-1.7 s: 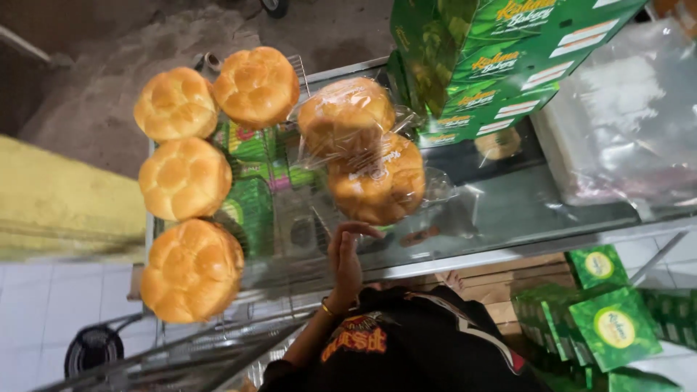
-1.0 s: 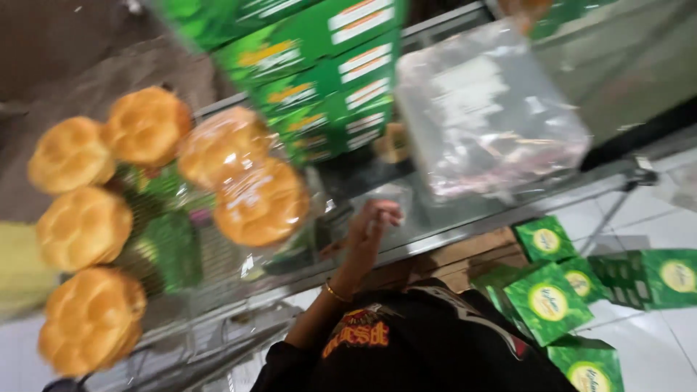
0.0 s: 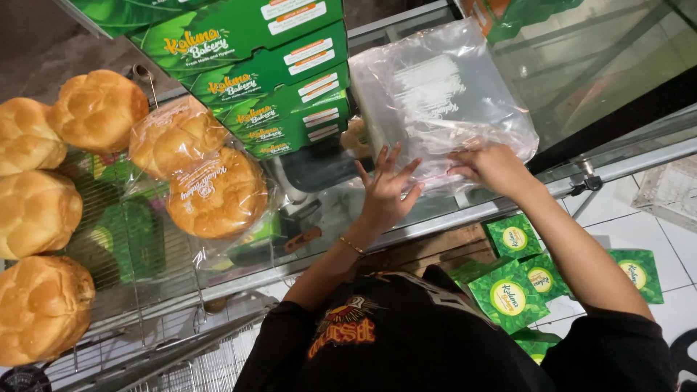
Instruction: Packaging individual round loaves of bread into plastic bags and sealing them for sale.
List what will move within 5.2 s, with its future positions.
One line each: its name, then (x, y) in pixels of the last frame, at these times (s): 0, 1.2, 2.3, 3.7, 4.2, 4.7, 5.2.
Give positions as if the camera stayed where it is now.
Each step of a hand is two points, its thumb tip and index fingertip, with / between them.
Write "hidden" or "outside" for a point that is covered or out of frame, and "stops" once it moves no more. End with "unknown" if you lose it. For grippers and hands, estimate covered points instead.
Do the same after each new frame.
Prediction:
round golden bread loaf: (39, 309) (39, 309) (39, 309) (32, 309) (15, 314) (138, 225) (241, 248)
clear printed plastic bag: (446, 109) (355, 237) (176, 222) (69, 327) (95, 322) (112, 312) outside
left hand: (422, 189)/(420, 162) (297, 204)/(298, 206) (199, 278)/(206, 274) (98, 368)/(83, 344) (105, 358)/(106, 327) (89, 335)/(91, 318) (3, 289)/outside
right hand: (453, 174)/(449, 160) (447, 281)/(434, 256) (231, 235)/(224, 235) (36, 285)/(57, 261) (18, 286)/(33, 267) (222, 197)/(174, 208) (330, 215)/(277, 195)

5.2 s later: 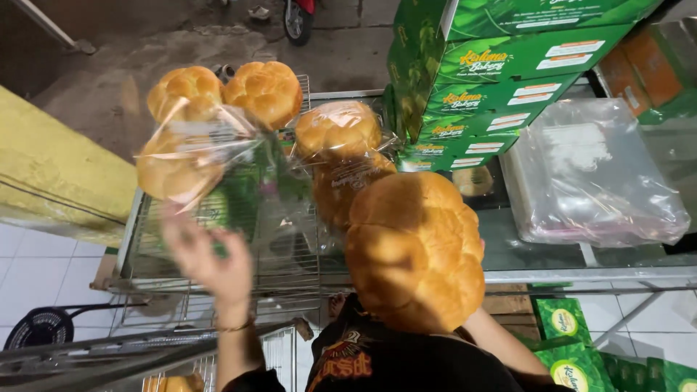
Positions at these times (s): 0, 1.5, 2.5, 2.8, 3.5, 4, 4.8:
round golden bread loaf: (415, 250) (350, 209) (347, 255) (344, 249) (320, 240) (300, 283) (351, 289)
clear printed plastic bag: (234, 174) (312, 225) (326, 242) (325, 240) (324, 227) (321, 260) (356, 274)
left hand: (213, 232)/(181, 207) (284, 220)/(296, 186) (359, 256)/(370, 213) (341, 251)/(345, 211) (372, 287)/(371, 234) (267, 238)/(283, 239) (248, 230)/(281, 175)
right hand: (521, 240)/(457, 210) (408, 198)/(364, 142) (372, 270)/(359, 235) (383, 278)/(368, 247) (363, 259)/(349, 242) (386, 217)/(382, 207) (403, 288)/(386, 253)

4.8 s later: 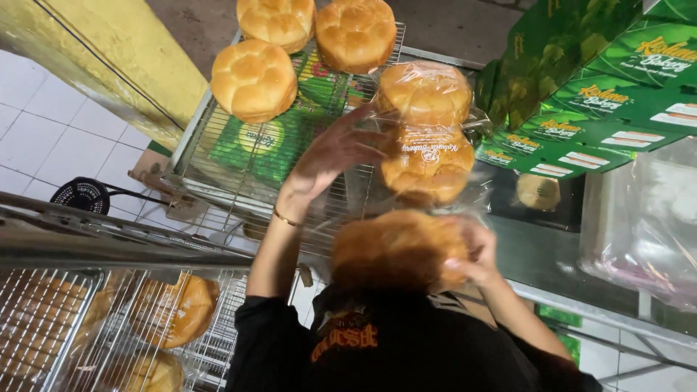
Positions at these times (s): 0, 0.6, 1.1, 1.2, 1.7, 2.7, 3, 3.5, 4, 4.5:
round golden bread loaf: (400, 253) (434, 224) (435, 219) (436, 220) (436, 236) (404, 232) (405, 236) (417, 237) stops
clear printed plastic bag: (403, 240) (436, 209) (434, 202) (435, 201) (437, 218) (414, 226) (410, 228) (417, 227) stops
left hand: (333, 161)/(378, 114) (398, 161)/(407, 151) (381, 156)/(393, 145) (385, 156)/(392, 138) (393, 173)/(399, 157) (347, 173)/(348, 146) (350, 175)/(353, 148) (346, 179)/(351, 156) stops
right hand: (449, 268)/(441, 228) (484, 231)/(485, 198) (488, 192)/(509, 163) (468, 168)/(491, 143) (399, 162)/(403, 142) unknown

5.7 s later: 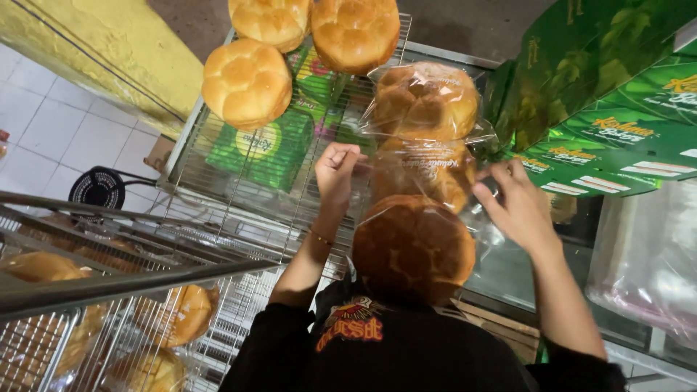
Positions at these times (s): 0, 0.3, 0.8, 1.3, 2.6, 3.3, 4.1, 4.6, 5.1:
round golden bread loaf: (414, 249) (412, 246) (415, 239) (414, 246) (417, 245) (411, 244) (311, 193) (302, 208) (313, 201)
clear printed plastic bag: (416, 223) (416, 220) (417, 216) (416, 236) (419, 240) (414, 239) (310, 194) (302, 205) (315, 199)
left hand: (355, 150)/(356, 150) (350, 145)/(351, 146) (357, 184)/(369, 175) (362, 190)/(374, 176) (366, 191)/(366, 195) (364, 198)/(370, 198) (204, 207)/(176, 171) (298, 210)/(292, 191) (394, 203)/(399, 180)
right hand: (478, 188)/(482, 177) (491, 177)/(497, 185) (473, 205)/(470, 205) (485, 211)/(477, 207) (501, 211)/(491, 215) (480, 212)/(465, 210) (391, 202)/(373, 189) (375, 276)/(368, 242) (527, 283)/(545, 260)

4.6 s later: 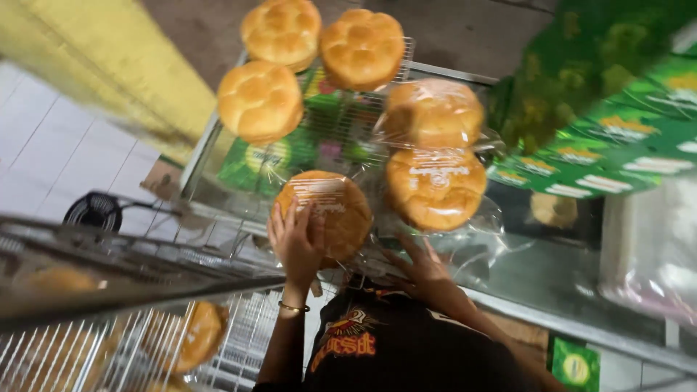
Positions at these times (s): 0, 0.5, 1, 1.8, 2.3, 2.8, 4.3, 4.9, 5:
clear printed plastic bag: hidden hidden hidden outside outside outside (385, 238) (280, 234) (277, 237)
left hand: (319, 218)/(313, 200) (412, 211)/(416, 189) (444, 232)/(453, 219) (526, 271)/(531, 261) (600, 307)/(614, 301) (609, 358)/(624, 335) (308, 288)/(308, 288) (244, 281)/(254, 274) (245, 277)/(252, 271)
right hand: (391, 286)/(384, 252) (542, 293)/(559, 269) (571, 375)/(582, 362) outside outside (632, 350)/(630, 343) (453, 325)/(433, 269) (280, 99)/(307, 80) (278, 102)/(313, 89)

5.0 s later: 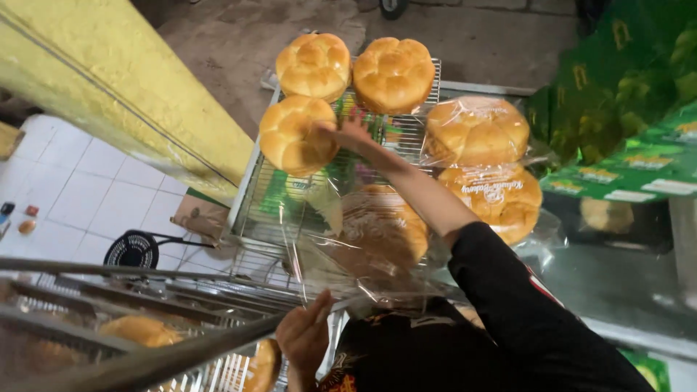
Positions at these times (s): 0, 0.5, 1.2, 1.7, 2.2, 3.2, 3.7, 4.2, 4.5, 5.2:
round pale golden bread loaf: (298, 134) (288, 141) (301, 126) (541, 204) (655, 285) (491, 265) (484, 251) (464, 242) (436, 240) (451, 246)
clear printed plastic bag: (354, 261) (352, 258) (354, 273) (375, 211) (443, 194) (471, 246) (463, 240) (450, 235) (425, 237) (447, 236)
left hand: (322, 304)/(331, 298) (316, 296)/(319, 290) (315, 295)/(322, 288) (341, 248)/(342, 227) (437, 219)/(437, 191) (436, 278)/(444, 260) (467, 298)/(472, 272) (506, 302)/(515, 283) (485, 300)/(505, 283) (456, 298)/(467, 280)
right hand: (317, 129)/(348, 113) (308, 119)/(309, 129) (349, 124)/(327, 118) (503, 185)/(464, 175) (553, 229)/(514, 223) (532, 227)/(497, 224) (536, 234)/(491, 229) (507, 229)/(464, 234) (498, 236)/(469, 247) (524, 216)/(512, 211)

